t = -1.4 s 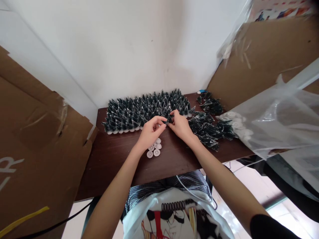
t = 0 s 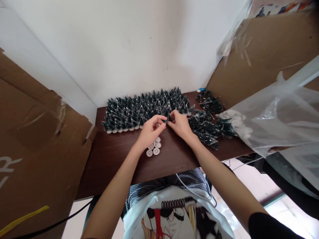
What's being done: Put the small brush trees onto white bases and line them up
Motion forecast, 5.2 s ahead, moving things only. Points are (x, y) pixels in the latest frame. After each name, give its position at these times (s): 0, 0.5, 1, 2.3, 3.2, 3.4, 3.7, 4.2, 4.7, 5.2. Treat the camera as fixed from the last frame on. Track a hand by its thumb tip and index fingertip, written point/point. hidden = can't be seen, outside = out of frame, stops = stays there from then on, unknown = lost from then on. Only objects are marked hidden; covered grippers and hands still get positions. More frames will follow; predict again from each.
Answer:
round white base: hidden hidden hidden (153, 141) (152, 141) (153, 141) (153, 140) (162, 125) (165, 123) (167, 123)
left hand: (165, 125)/(167, 120) (164, 124)/(166, 120) (164, 124)/(166, 120) (155, 115)/(157, 114) (154, 115)/(158, 114) (154, 116)/(158, 114) (154, 115)/(158, 114) (157, 119)/(159, 115) (166, 128)/(167, 119) (167, 127)/(168, 121)
right hand: (170, 122)/(169, 117) (169, 122)/(169, 117) (169, 122)/(168, 117) (161, 136)/(158, 134) (154, 140)/(152, 139) (154, 140)/(151, 138) (154, 139)/(152, 138) (162, 125)/(165, 122) (167, 122)/(166, 123) (168, 121)/(164, 124)

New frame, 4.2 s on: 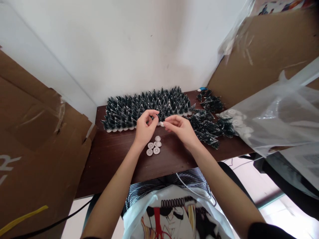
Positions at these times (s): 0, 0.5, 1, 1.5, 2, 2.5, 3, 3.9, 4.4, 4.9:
round white base: (162, 124) (166, 122) (167, 122) (165, 120) (172, 130) (172, 131) stops
small green brush tree: hidden hidden hidden hidden hidden hidden (199, 116) (199, 114) (178, 124) (174, 128)
left hand: (158, 118)/(159, 114) (166, 127)/(168, 118) (168, 127)/(169, 120) (167, 124)/(167, 118) (174, 134)/(174, 129) (174, 136)/(174, 131) (175, 137)/(175, 132) (175, 137)/(175, 132) (174, 137)/(174, 133) (174, 138)/(172, 135)
right hand: (162, 124)/(165, 121) (167, 121)/(166, 122) (168, 120)/(165, 123) (183, 117)/(182, 115) (186, 121)/(184, 120) (191, 120)/(187, 120) (202, 119)/(197, 118) (206, 112)/(203, 110) (179, 121)/(180, 117) (175, 125)/(175, 122)

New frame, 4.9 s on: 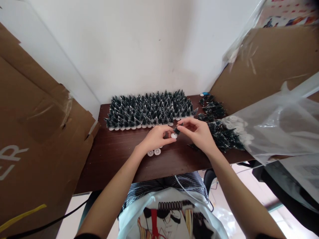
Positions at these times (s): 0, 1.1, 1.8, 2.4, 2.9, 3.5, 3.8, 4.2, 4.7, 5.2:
round white base: (174, 135) (172, 135) (172, 134) (172, 133) (171, 133) (171, 132) (176, 126) stops
small green brush tree: (177, 130) (173, 131) (175, 130) (176, 128) (176, 130) (175, 128) (181, 121) (176, 120) stops
left hand: (175, 140)/(174, 137) (172, 138)/(171, 137) (175, 138)/(170, 137) (176, 137)/(172, 133) (174, 138)/(171, 136) (174, 136)/(170, 125) (176, 137)/(170, 125) (175, 135)/(171, 126) stops
right hand: (178, 127)/(178, 124) (174, 130)/(171, 127) (173, 135)/(172, 124) (176, 133)/(175, 124) (171, 135)/(173, 125) (172, 133)/(174, 123) (177, 126)/(180, 117) (178, 124)/(176, 117) stops

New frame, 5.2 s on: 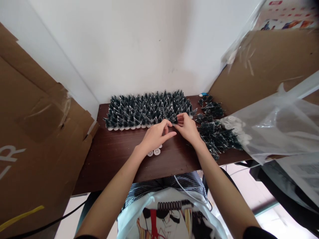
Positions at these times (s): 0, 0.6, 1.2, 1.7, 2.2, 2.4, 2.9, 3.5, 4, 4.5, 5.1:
round white base: hidden (159, 145) (159, 145) (159, 145) (163, 145) (169, 139) (174, 133) (173, 132) (170, 128) stops
left hand: (175, 133)/(172, 128) (167, 123)/(166, 125) (164, 123)/(164, 121) (161, 121)/(161, 120) (164, 123)/(165, 126) (167, 125)/(169, 128) (171, 127)/(175, 129) (176, 131)/(177, 133) (171, 127)/(174, 127) (172, 129)/(174, 129) (173, 128)/(175, 129)
right hand: (175, 125)/(177, 118) (179, 128)/(178, 123) (164, 148)/(158, 144) (163, 147)/(157, 145) (165, 147)/(162, 143) (170, 142)/(168, 138) (175, 135)/(173, 131) (173, 134)/(173, 130) (196, 129)/(196, 124) (198, 137)/(200, 137) (196, 135)/(200, 137)

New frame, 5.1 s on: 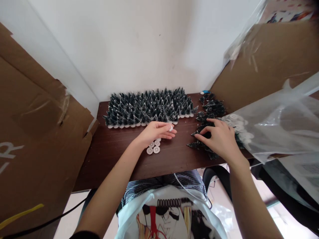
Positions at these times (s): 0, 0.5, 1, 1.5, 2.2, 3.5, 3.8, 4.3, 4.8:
small green brush tree: hidden hidden (201, 130) (200, 124) (180, 130) (176, 129) (175, 129) (176, 128) (173, 127)
right hand: (196, 133)/(200, 135) (194, 131)/(200, 138) (197, 129)/(199, 134) (204, 122)/(203, 125) (185, 127)/(182, 126) (180, 130)/(177, 127) (181, 129)/(176, 127) (181, 128)/(178, 125) (178, 128)/(172, 125)

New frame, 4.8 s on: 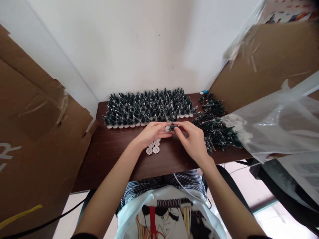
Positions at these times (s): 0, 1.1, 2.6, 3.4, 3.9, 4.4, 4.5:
round white base: (168, 129) (188, 116) hidden hidden hidden hidden hidden
small green brush tree: (172, 127) (193, 110) (181, 116) stops
small green brush tree: (188, 140) (188, 140) (188, 140) (188, 140) (184, 138) (188, 130) (189, 131)
left hand: (168, 124)/(174, 124) (168, 123)/(171, 124) (153, 135)/(156, 132) (156, 137)/(157, 135) (158, 138)/(160, 135) (159, 140)/(163, 138) (158, 140)/(164, 139)
right hand: (177, 128)/(171, 125) (190, 119)/(190, 109) (180, 121)/(177, 114) (186, 137)/(187, 134) (182, 144)/(182, 139) (185, 134)/(180, 128) (185, 135)/(180, 129)

